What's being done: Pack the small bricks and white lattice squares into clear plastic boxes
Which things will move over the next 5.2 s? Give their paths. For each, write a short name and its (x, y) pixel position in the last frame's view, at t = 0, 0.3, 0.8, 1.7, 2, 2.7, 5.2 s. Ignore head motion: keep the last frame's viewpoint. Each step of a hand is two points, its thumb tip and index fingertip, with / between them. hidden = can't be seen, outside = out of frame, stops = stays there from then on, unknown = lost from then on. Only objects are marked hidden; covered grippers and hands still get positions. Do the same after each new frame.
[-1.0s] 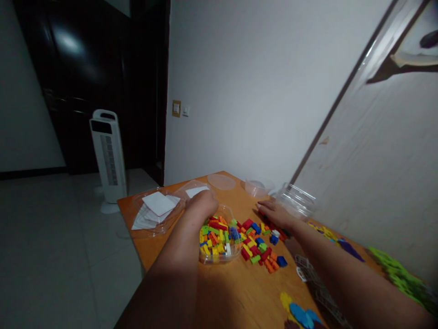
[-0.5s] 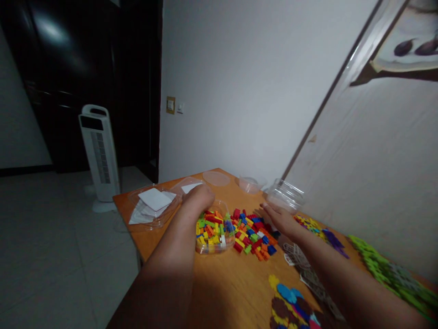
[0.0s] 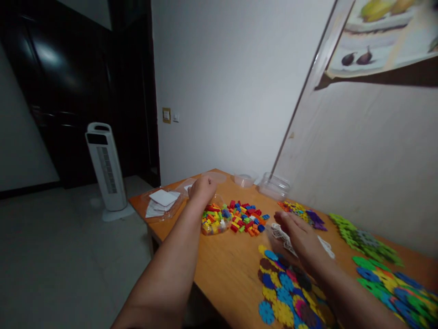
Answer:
clear plastic box of bricks: (215, 219) (222, 215) (210, 218) (207, 218) (208, 218) (202, 219) (300, 248)
left hand: (212, 185)/(211, 189) (229, 214)/(226, 213) (208, 230)/(212, 229) (238, 230)/(236, 224) (239, 229)/(238, 226) (227, 215)/(227, 209) (248, 222)/(250, 220)
right hand: (283, 214)/(275, 217) (302, 243)/(292, 239) (305, 277)/(299, 265) (290, 272)/(284, 251) (295, 271)/(288, 251) (312, 262)/(306, 247) (332, 251)/(328, 235)

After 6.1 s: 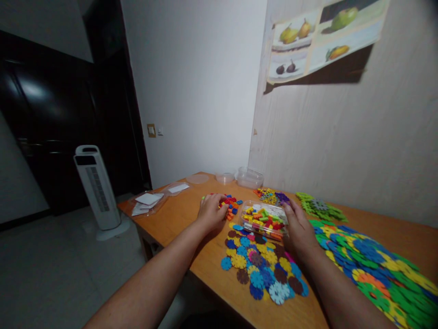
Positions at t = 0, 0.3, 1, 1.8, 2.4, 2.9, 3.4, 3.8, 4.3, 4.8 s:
left hand: (227, 206)/(227, 202) (246, 198)/(246, 190) (223, 216)/(223, 218) (231, 197)/(232, 193) (221, 212)/(221, 211) (223, 205)/(227, 203) (217, 219)/(215, 219) (232, 205)/(233, 205) (230, 216)/(231, 215) (239, 194)/(237, 197)
right hand: (286, 211)/(287, 200) (283, 212)/(284, 202) (279, 212)/(280, 205) (277, 213)/(278, 206) stops

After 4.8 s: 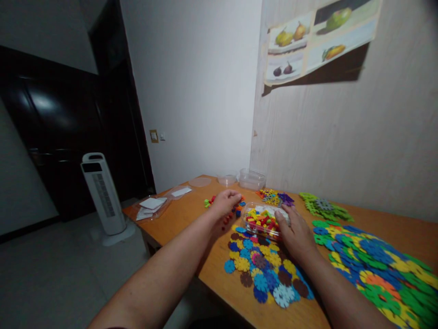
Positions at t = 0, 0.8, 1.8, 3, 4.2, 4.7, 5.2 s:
left hand: (240, 196)/(239, 199) (228, 214)/(227, 211) (236, 215)/(236, 215) (215, 200)/(216, 202) (211, 217)/(214, 214) (217, 218)/(216, 218) (234, 213)/(233, 213)

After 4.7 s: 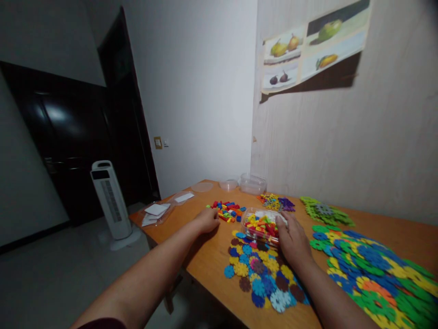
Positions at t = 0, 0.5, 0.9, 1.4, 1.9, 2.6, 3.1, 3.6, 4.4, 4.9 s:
clear plastic box of bricks: (263, 228) (261, 226) (264, 227) (270, 228) (275, 231) (265, 227) stops
left hand: (219, 223)/(217, 223) (235, 219)/(234, 219) (234, 219)/(233, 218) (256, 223)/(258, 228) (275, 221)/(279, 220) (233, 219)/(236, 217) (239, 213)/(236, 212) (230, 216)/(232, 216) (227, 220)/(227, 221) (236, 203)/(237, 205)
right hand: (279, 220)/(279, 214) (279, 220)/(280, 213) (286, 216)/(287, 208) (290, 215)/(289, 209) (291, 214)/(288, 209) (287, 216)/(287, 210) (286, 216)/(287, 211) stops

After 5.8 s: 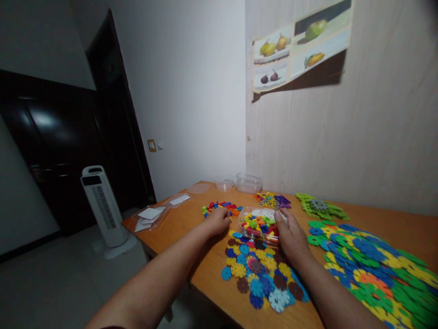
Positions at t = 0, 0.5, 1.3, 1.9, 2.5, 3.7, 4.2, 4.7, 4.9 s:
left hand: (230, 220)/(229, 222) (227, 220)/(228, 223) (217, 218)/(218, 216) (227, 212)/(222, 212) (221, 221)/(222, 220) (235, 201)/(236, 198) (226, 222)/(227, 222) (230, 211)/(232, 211) (230, 216)/(231, 217)

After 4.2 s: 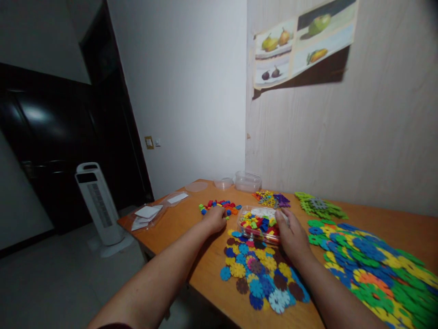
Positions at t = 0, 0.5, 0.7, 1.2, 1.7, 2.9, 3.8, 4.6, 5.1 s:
left hand: (225, 220)/(225, 221) (229, 210)/(231, 210) (229, 215)/(230, 216) (237, 197)/(236, 195) (231, 213)/(233, 211) (256, 217)/(262, 216) (216, 194)/(220, 192) (238, 212)/(238, 212) (240, 192)/(242, 188)

